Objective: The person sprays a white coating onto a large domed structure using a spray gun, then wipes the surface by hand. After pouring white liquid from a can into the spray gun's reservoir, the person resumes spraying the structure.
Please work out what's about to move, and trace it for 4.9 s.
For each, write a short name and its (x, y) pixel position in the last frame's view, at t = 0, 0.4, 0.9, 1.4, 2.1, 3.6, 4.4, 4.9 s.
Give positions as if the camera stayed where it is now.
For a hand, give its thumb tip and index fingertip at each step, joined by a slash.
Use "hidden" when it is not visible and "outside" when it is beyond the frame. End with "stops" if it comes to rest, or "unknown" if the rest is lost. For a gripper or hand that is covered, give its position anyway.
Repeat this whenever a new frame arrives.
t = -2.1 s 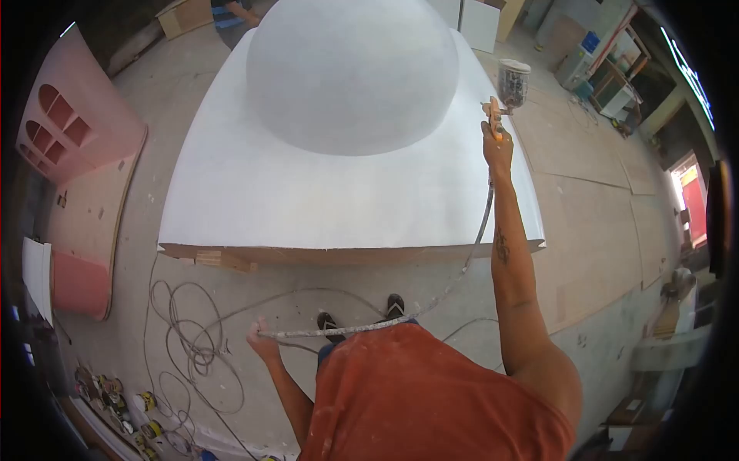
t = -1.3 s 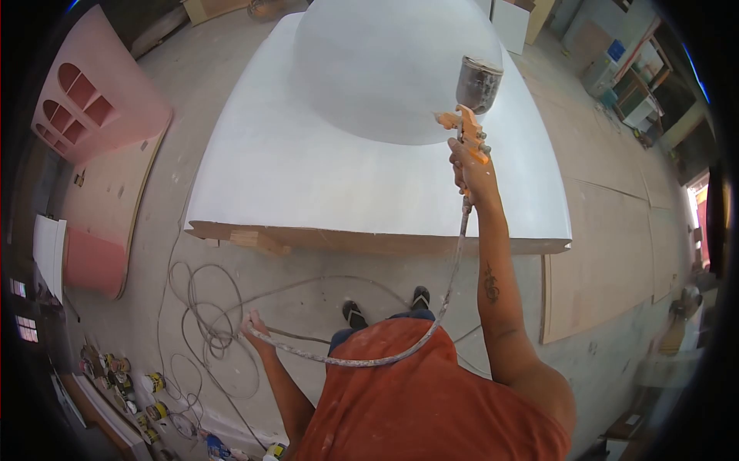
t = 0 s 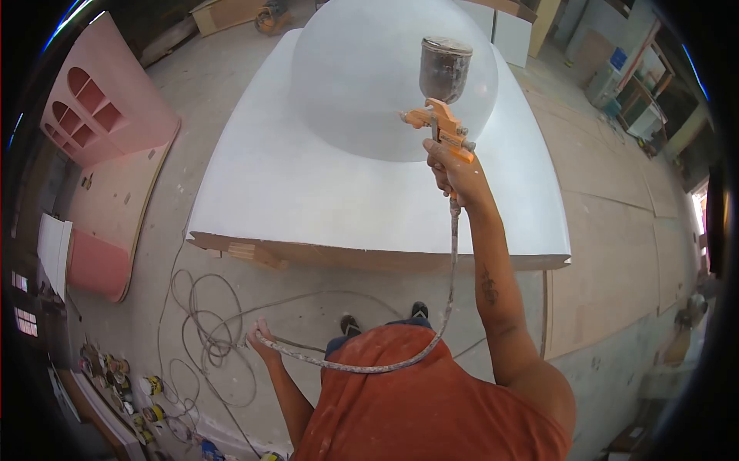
orange spray gun with metal cup: (442, 115) (533, 103) (529, 92) (461, 82) (540, 65) (487, 22) (467, 9) outside
paint-spattered air hose: (409, 363) (457, 323) (484, 319) (444, 349) (484, 285) (461, 276) (444, 275) (462, 249)
left hand: (261, 320)/(263, 329) (277, 305)/(278, 316) (317, 308)/(318, 324) (280, 322)/(288, 335) (317, 292)/(316, 308) (280, 292)/(280, 307) (258, 293)/(260, 307) (283, 271)/(283, 287)
right hand: (426, 145)/(440, 162) (521, 120)/(523, 135) (520, 107)/(523, 121) (448, 105)/(458, 124) (534, 75)/(538, 85) (477, 40)/(485, 52) (455, 25)/(464, 36) (453, 5)/(461, 16)

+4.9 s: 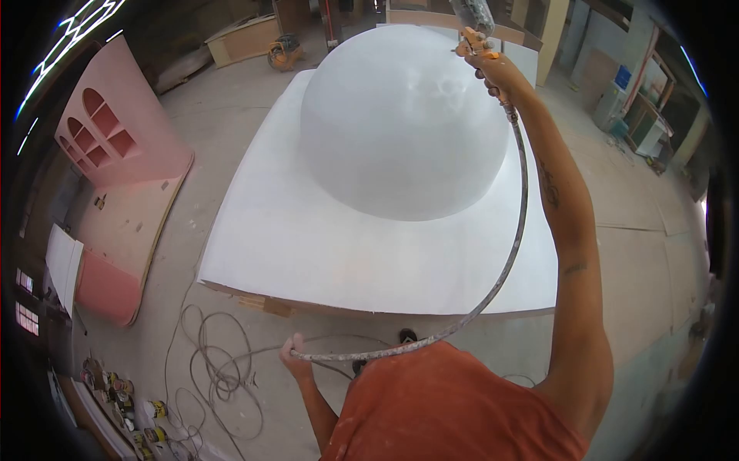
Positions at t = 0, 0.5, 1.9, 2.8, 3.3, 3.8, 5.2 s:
orange spray gun with metal cup: (477, 40) (456, 27) outside outside outside (384, 3) (404, 28)
paint-spattered air hose: (473, 313) (474, 301) (442, 231) (412, 233) (407, 232) (427, 303) (441, 332)
left hand: (296, 334)/(297, 349) (288, 335)/(291, 346) (262, 295)/(263, 313) (240, 284)/(240, 300) (240, 277)/(239, 294) (233, 273)/(232, 288) (242, 322)/(244, 335)
right hand: (467, 58)/(475, 70) (446, 40)/(455, 51) (462, 17)/(471, 23) (401, 8)/(408, 12) (427, 10)/(436, 13) (372, 13)/(382, 27) (394, 44)/(406, 55)

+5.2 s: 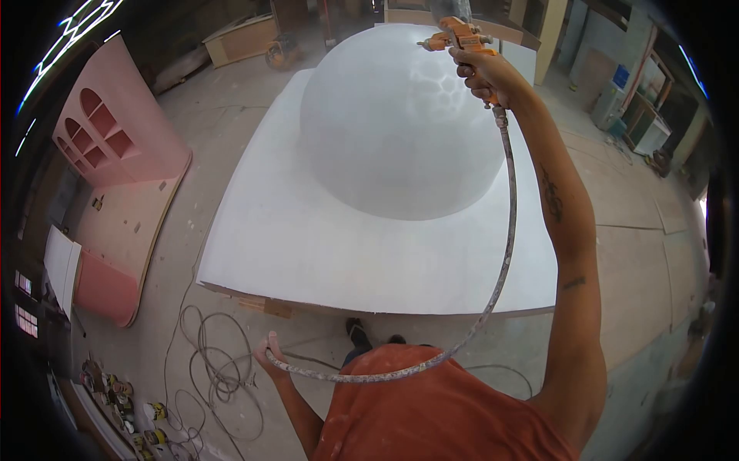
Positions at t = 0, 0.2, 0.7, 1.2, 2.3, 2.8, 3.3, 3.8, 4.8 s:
orange spray gun with metal cup: (462, 35) (506, 47) (523, 65) (507, 90) (550, 147) (576, 122) (558, 162) (554, 176) (543, 206)
paint-spattered air hose: (475, 330) (481, 313) (496, 324) (474, 373) (519, 382) (534, 335) (514, 377) (507, 382) (501, 390)
left hand: (271, 332)/(273, 345) (276, 334)/(278, 351) (298, 327)/(294, 346) (287, 337)/(285, 344) (366, 355)/(366, 370) (383, 347)/(378, 367) (363, 350)/(359, 369) (353, 349)/(349, 368) (366, 344)/(360, 362)
right hand: (452, 49)/(462, 61) (495, 62)/(502, 73) (515, 79)/(524, 97) (501, 111)/(514, 130) (548, 175)/(556, 191) (567, 136)/(569, 149) (551, 187)/(555, 199) unknown

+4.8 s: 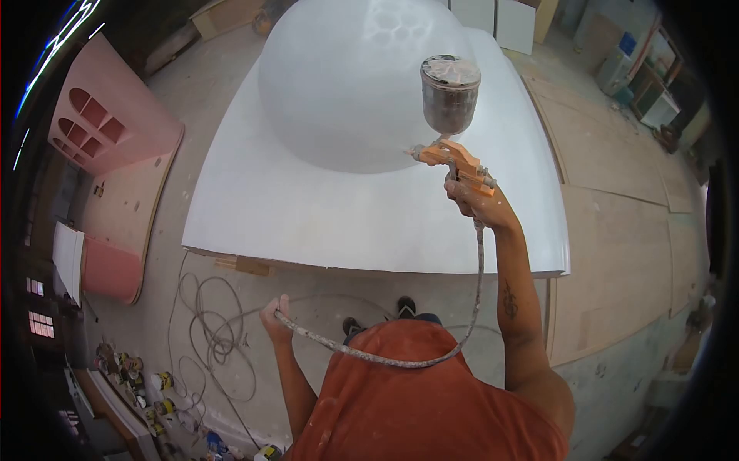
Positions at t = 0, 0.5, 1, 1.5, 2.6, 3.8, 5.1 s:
orange spray gun with metal cup: (453, 152) (514, 103) (476, 148) (471, 166) (433, 192) (429, 206) (436, 218)
paint-spattered air hose: (427, 364) (455, 324) (432, 365) (416, 371) (398, 367) (393, 371) (391, 369)
right hand: (444, 182)/(455, 189) (500, 121)/(504, 136) (465, 175)/(473, 187) (456, 190)/(463, 201) (422, 221)/(430, 228) (419, 229)/(417, 228) (425, 242)/(433, 247)

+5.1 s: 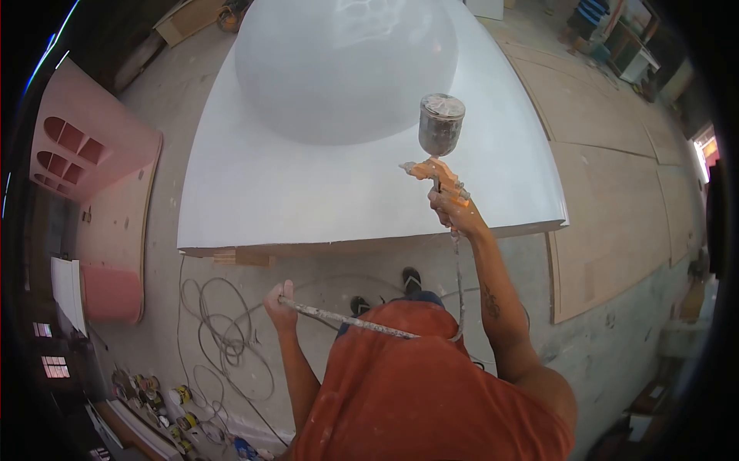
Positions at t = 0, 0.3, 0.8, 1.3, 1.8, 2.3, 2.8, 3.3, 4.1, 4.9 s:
orange spray gun with metal cup: (436, 168) (469, 153) (507, 113) (416, 169) (470, 146) (511, 98) (431, 163) (317, 179) (455, 144) (485, 142)
paint-spattered air hose: (411, 335) (421, 333) (441, 318) (405, 336) (421, 328) (454, 297) (402, 344) (359, 372) (399, 355) (441, 335)
left hand: (287, 281)/(280, 299) (292, 278)/(284, 297) (301, 271)/(295, 291) (281, 284)/(276, 303) (287, 276)/(283, 296) (304, 269)/(299, 290) (269, 285)/(267, 303) (237, 323)/(240, 332) (267, 283)/(262, 300) (296, 273)/(290, 292)
right hand: (429, 193)/(437, 199) (459, 177)/(461, 184) (493, 129)/(496, 141) (408, 195)/(416, 204) (456, 168)/(461, 179) (499, 108)/(500, 121) (422, 183)/(431, 195) (310, 199)/(312, 210) (439, 160)/(444, 170) (476, 158)/(480, 169)

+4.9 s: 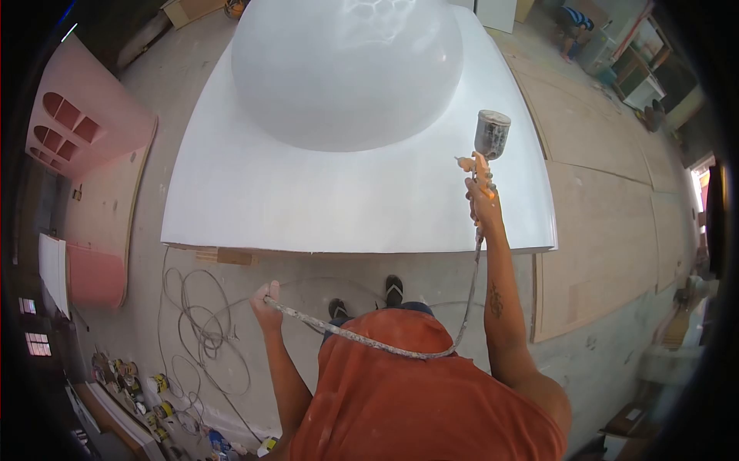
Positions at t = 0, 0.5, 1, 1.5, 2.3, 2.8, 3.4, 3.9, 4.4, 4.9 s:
orange spray gun with metal cup: (482, 164) (333, 193) (449, 192) (373, 201) (445, 227) (492, 230) (456, 185) (526, 138) (517, 135) (439, 181)
paint-spattered air hose: (416, 355) (338, 392) (336, 393) (331, 389) (376, 402) (399, 399) (412, 378) (460, 344) (475, 351) (396, 381)
left hand: (275, 282)/(268, 300) (230, 301)/(226, 314) (224, 294)/(220, 307) (231, 294)/(226, 306) (278, 325)/(276, 324) (313, 336)/(302, 336) (313, 334)/(304, 343) (360, 344)/(345, 342) (359, 349)/(344, 343) (272, 339)/(266, 343)
right hand: (469, 180)/(472, 191) (323, 217)/(331, 225) (434, 205)/(437, 217) (357, 221)/(367, 231) (427, 243)/(432, 254) (474, 245)/(470, 249) (442, 200)/(442, 211) (513, 144)/(512, 158) (511, 148)/(511, 161) (425, 215)/(419, 212)

